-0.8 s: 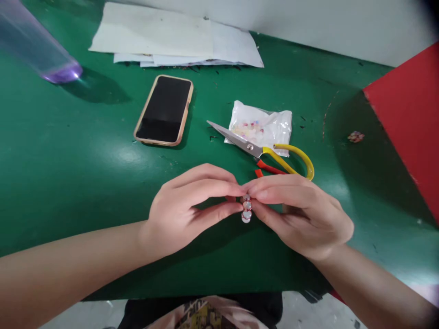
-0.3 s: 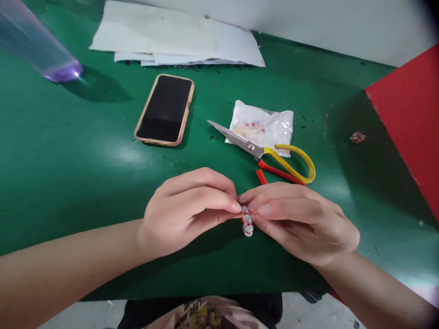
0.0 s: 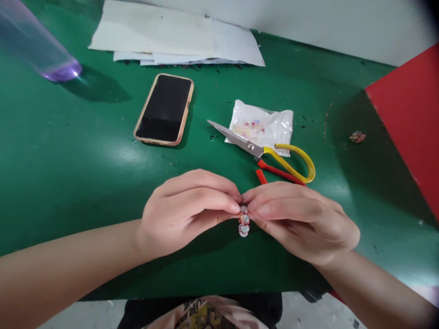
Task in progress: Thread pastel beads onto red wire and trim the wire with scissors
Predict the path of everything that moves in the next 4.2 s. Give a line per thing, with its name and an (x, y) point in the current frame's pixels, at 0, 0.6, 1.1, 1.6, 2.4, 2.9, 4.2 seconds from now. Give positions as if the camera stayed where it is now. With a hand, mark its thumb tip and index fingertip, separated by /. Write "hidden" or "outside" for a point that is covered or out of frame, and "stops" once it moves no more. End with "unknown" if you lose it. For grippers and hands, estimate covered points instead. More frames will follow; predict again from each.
pastel bead cluster on red wire: (244, 222) (246, 220) (243, 212) (246, 217) (244, 220) (244, 221) (240, 219)
left hand: (236, 212)/(240, 215) (238, 211)/(242, 214) (238, 203)/(241, 207) (241, 209)/(245, 212) (236, 207)/(242, 217) (230, 204)/(237, 217) (238, 206)/(235, 218)
right hand: (255, 217)/(255, 218) (255, 214)/(254, 218) (248, 205)/(251, 201) (246, 210)/(250, 204) (258, 216)/(256, 221) (257, 212)/(256, 220) (254, 220)/(253, 221)

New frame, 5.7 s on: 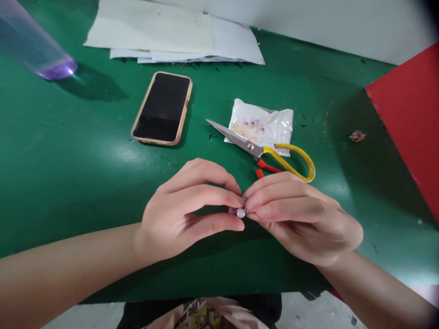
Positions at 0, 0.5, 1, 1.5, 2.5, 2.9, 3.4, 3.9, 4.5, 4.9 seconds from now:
pastel bead cluster on red wire: (239, 211) (238, 209) (239, 202) (239, 203) (242, 199) (242, 202) (245, 197) (240, 184) stops
left hand: (247, 221)/(248, 213) (248, 217)/(244, 212) (239, 209)/(240, 206) (238, 210)/(238, 208) (239, 218)/(243, 193) (241, 212)/(243, 202) (240, 204)/(244, 204) (240, 199)/(240, 195) (235, 197)/(240, 192) (234, 195)/(241, 192)
right hand: (257, 216)/(256, 221) (249, 218)/(247, 216) (252, 210)/(249, 212) (248, 211)/(245, 213) (248, 205)/(249, 201) (249, 209)/(249, 202) (253, 201)/(251, 198) (248, 198)/(250, 195) (247, 195)/(242, 195) (245, 199)/(242, 200)

